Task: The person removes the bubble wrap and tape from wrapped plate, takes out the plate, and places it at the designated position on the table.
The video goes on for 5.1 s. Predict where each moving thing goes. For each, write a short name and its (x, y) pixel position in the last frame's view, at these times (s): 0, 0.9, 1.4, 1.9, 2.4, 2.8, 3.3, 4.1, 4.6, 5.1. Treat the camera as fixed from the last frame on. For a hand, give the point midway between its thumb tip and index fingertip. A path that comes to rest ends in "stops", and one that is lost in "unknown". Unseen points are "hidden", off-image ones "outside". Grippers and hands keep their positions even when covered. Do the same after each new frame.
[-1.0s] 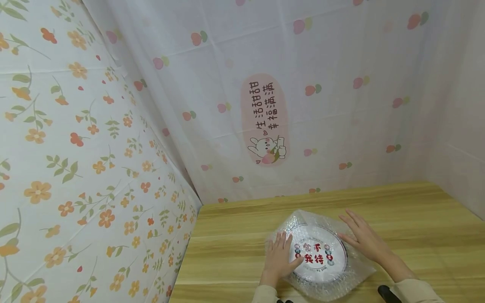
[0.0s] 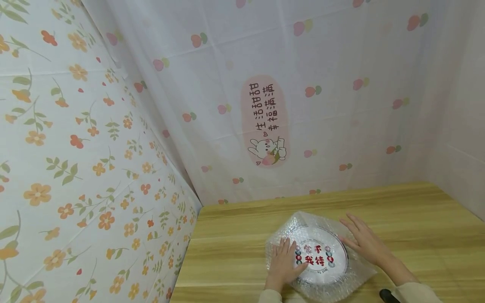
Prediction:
right hand: (344, 231) (344, 233) (343, 235) (342, 243) (339, 250) (337, 252) (333, 257) (326, 252) stops

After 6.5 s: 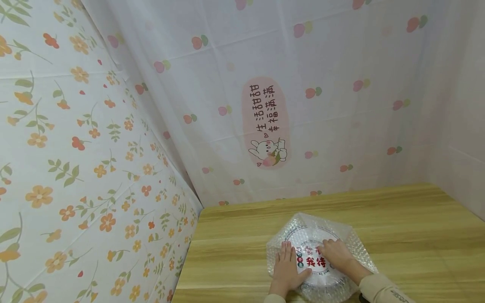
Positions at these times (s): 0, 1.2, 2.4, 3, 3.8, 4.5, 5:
right hand: (330, 255) (330, 255) (332, 250) (334, 249) (336, 246) (337, 244) (338, 242)

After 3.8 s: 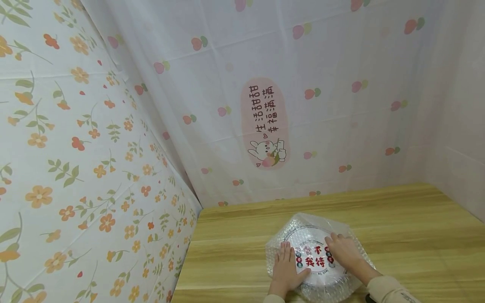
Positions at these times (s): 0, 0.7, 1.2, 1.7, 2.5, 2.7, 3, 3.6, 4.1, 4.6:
right hand: (335, 246) (336, 244) (337, 242) (338, 241) (339, 239) (339, 238) (339, 237) (339, 235) stops

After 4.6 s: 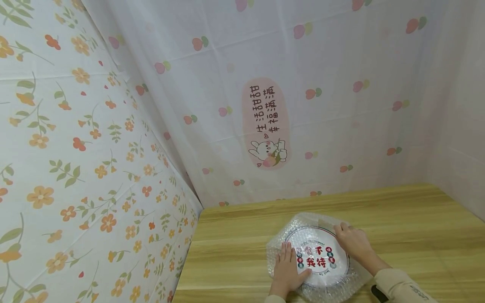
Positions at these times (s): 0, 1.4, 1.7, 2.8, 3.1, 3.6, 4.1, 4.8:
right hand: (343, 234) (338, 229) (337, 227) (337, 222) (337, 223) (337, 229) (335, 234) (333, 235)

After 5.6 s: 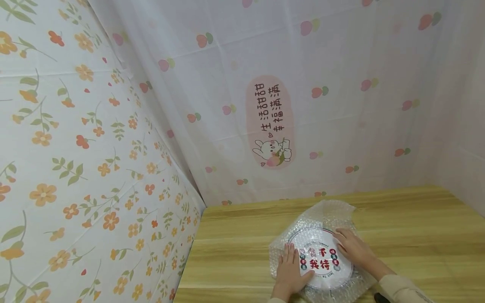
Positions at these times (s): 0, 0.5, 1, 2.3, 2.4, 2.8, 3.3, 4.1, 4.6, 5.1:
right hand: (338, 241) (339, 244) (341, 250) (343, 258) (343, 258) (343, 259) (342, 263) stops

